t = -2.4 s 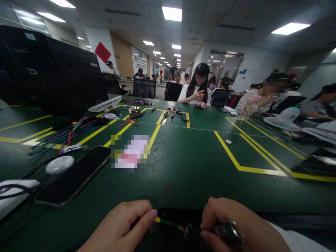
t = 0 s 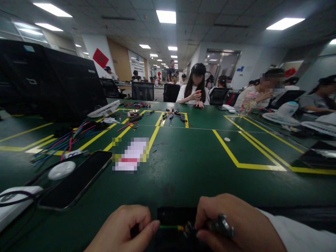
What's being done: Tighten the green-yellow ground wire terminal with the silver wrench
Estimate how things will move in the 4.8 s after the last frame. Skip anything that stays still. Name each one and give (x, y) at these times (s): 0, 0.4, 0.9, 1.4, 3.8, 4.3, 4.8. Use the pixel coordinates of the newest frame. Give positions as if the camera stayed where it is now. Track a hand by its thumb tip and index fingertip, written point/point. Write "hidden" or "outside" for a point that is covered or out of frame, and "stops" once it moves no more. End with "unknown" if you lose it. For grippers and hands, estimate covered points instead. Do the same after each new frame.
silver wrench: (211, 226) (211, 223) (211, 209) (211, 226) (214, 225) (210, 225) (211, 222)
right hand: (195, 229)/(195, 226) (204, 235)/(202, 237) (209, 210)/(203, 216) (203, 224)/(203, 228) (204, 230)/(206, 233) (193, 223)/(196, 222) (204, 229)/(203, 231)

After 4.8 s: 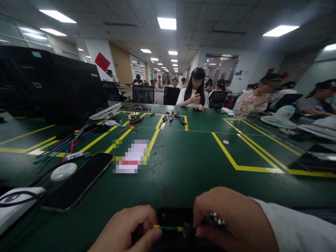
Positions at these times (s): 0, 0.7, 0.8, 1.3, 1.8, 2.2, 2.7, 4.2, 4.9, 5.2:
silver wrench: (209, 222) (213, 226) (210, 228) (208, 225) (213, 219) (210, 226) (210, 207) (211, 225) (206, 219) (209, 221)
right hand: (202, 229)/(201, 230) (201, 230)/(205, 231) (197, 235)/(204, 234) (203, 232)/(200, 234) (188, 214)/(192, 210) (198, 228)/(201, 233) (200, 209)/(204, 217) (197, 226)/(201, 227) (202, 232)/(199, 232) (188, 215)/(193, 213)

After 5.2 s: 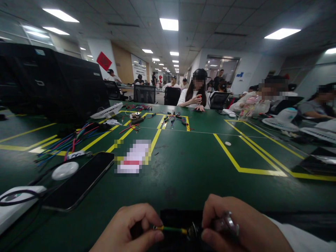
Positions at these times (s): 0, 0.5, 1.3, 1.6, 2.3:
left hand: (168, 224)/(165, 219) (161, 231)/(158, 233) (158, 231)/(155, 237) (159, 229)/(156, 234) (159, 233)/(156, 237)
right hand: (194, 218)/(199, 216) (204, 229)/(207, 236) (207, 229)/(214, 237) unknown

